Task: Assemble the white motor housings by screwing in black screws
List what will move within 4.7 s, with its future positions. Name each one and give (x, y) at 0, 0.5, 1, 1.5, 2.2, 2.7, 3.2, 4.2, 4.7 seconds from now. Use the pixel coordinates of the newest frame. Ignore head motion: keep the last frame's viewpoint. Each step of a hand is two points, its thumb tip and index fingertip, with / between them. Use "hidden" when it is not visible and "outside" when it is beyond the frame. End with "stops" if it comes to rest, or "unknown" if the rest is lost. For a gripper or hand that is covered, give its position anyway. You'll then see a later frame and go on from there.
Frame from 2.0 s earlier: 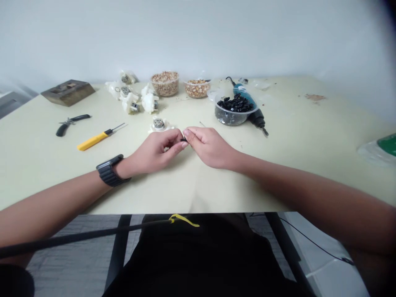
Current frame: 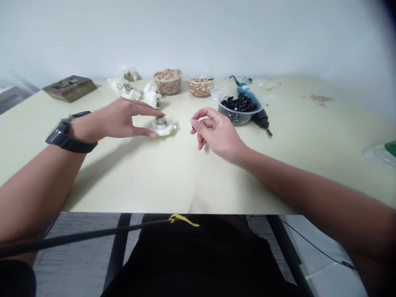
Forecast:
white motor housing: (163, 126) (166, 128) (167, 129) (174, 129) (172, 134) (172, 136) (175, 137) (179, 130) (191, 130)
small black screw piece: (192, 123) (192, 120) (192, 123) (191, 127) (185, 135) (188, 139) (189, 134) (177, 121) (179, 124)
left hand: (157, 137)/(164, 115) (165, 140)/(171, 115) (165, 139)/(175, 117) (174, 139)/(183, 118) (179, 141)/(179, 123) (180, 144)/(179, 128) (183, 140)/(189, 131) (183, 135)/(175, 123) (184, 133)/(179, 125)
right hand: (190, 122)/(194, 123) (192, 119)/(194, 121) (191, 125)/(191, 122) (192, 132)/(192, 126) (188, 138)/(181, 136) (186, 144)/(183, 140) (188, 139)/(187, 136) (179, 146)/(177, 120) (186, 137)/(180, 124)

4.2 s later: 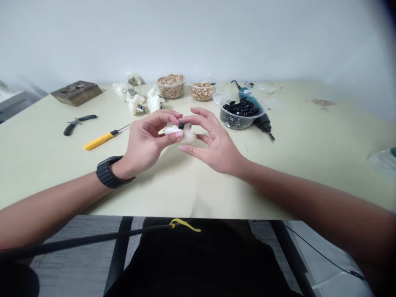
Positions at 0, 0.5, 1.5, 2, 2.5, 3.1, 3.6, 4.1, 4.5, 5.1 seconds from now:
white motor housing: (183, 134) (194, 134) (194, 135) (192, 135) (183, 136) (175, 142) (173, 142) (175, 152) (170, 148) (170, 149)
small black screw piece: (181, 125) (183, 128) (180, 130) (178, 129) (171, 123) (169, 126) (167, 125) (169, 134) (166, 129) (168, 132)
green-handled screwdriver: hidden hidden hidden hidden (215, 135) (200, 125) (198, 127) (197, 137) (205, 124) (198, 132)
left hand: (187, 139)/(179, 127) (187, 137)/(182, 129) (188, 140)/(180, 129) (190, 137)/(179, 128) (180, 133)/(173, 124) (172, 129)/(173, 124) (174, 136)/(170, 125) (175, 143)/(174, 135) (170, 142)/(170, 131) (171, 138)/(173, 132)
right hand: (182, 149)/(181, 124) (189, 141)/(183, 128) (188, 141)/(183, 129) (186, 140)/(183, 128) (211, 141)/(224, 139) (198, 129)/(201, 130) (196, 132)/(198, 132) (191, 146)/(199, 140) (201, 129)/(204, 128) (197, 138)/(197, 135)

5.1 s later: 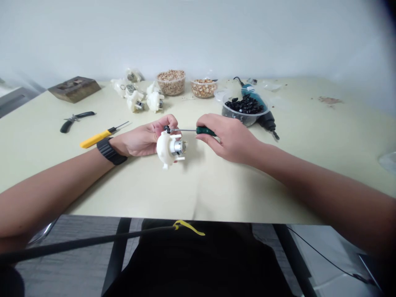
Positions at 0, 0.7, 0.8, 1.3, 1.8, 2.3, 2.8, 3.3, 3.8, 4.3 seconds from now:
white motor housing: (170, 148) (175, 154) (176, 156) (177, 156) (176, 156) (177, 156) (177, 156) (177, 158) (177, 157) (172, 155)
small black screw piece: (167, 130) (170, 136) (172, 138) (172, 137) (171, 137) (172, 137) (172, 137) (172, 138) (171, 138) (170, 134)
green-handled screwdriver: (199, 130) (201, 137) (202, 139) (201, 141) (202, 140) (202, 139) (202, 139) (201, 141) (203, 139) (204, 136)
left hand: (170, 136)/(173, 129) (172, 141)/(176, 137) (173, 144)/(177, 138) (174, 147)/(177, 138) (175, 148)/(176, 138) (175, 145)/(176, 138) (176, 147)/(175, 139) (177, 148)/(176, 140) (172, 145)/(175, 138) (179, 144)/(171, 135)
right hand: (198, 136)/(198, 133) (196, 143)/(203, 145) (197, 149)/(203, 141) (195, 141)/(206, 148) (196, 144)/(206, 143) (196, 147)/(205, 143) (197, 148)/(206, 143) (192, 145)/(205, 150) (196, 145)/(205, 145) (198, 144)/(203, 138)

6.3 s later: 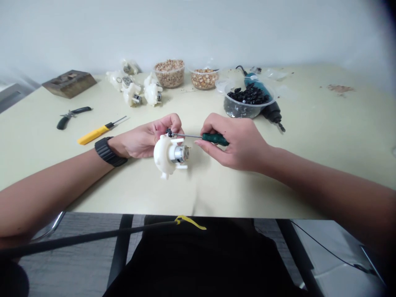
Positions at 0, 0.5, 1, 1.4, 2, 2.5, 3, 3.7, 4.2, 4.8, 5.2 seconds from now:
white motor housing: (170, 154) (171, 157) (174, 155) (178, 156) (180, 159) (183, 136) (184, 131) (176, 134) (176, 137) (178, 139) (178, 140)
small black screw piece: (170, 132) (170, 134) (168, 133) (171, 134) (174, 139) (172, 119) (176, 113) (173, 116) (177, 119) stops
green-handled screwdriver: (204, 137) (203, 138) (203, 139) (205, 139) (205, 142) (211, 128) (209, 129) (212, 118) (203, 128) (198, 128) (204, 129)
left hand: (171, 138)/(171, 134) (174, 142)/(171, 135) (172, 140)/(173, 134) (177, 142)/(178, 134) (182, 148)/(178, 139) (180, 126)/(177, 119) (189, 133)/(199, 122) (181, 150)/(184, 127) (177, 153)/(196, 134) (180, 155)/(194, 138) (182, 154)/(190, 137)
right hand: (198, 144)/(206, 140) (200, 142)/(206, 142) (195, 146)/(205, 145) (196, 141)/(207, 150) (197, 145)/(213, 155) (195, 136)/(193, 127) (189, 138)/(195, 128) (201, 120)/(204, 126) (202, 132)/(199, 131) (198, 130)/(206, 133) (198, 131)/(203, 141)

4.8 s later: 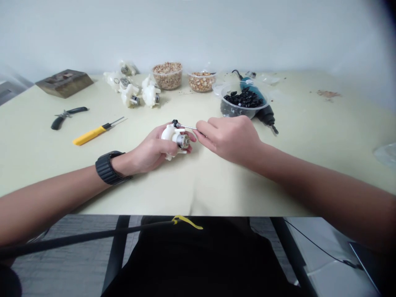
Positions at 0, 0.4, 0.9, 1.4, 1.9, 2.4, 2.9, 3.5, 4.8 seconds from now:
left hand: (178, 156)/(192, 139) (180, 155)/(188, 138) (185, 158)/(186, 139) (185, 156)/(186, 138) (179, 153)/(185, 134) (174, 150)/(181, 131) (171, 147)/(183, 134) (172, 150)/(181, 135) (180, 155)/(188, 139)
right hand: (196, 132)/(204, 135) (196, 133)/(200, 142) (192, 134)/(209, 148) (195, 136)/(207, 147) (193, 131)/(201, 143) (200, 135)/(199, 134) (200, 135)/(198, 133) (195, 136)/(202, 136) (195, 136)/(203, 143)

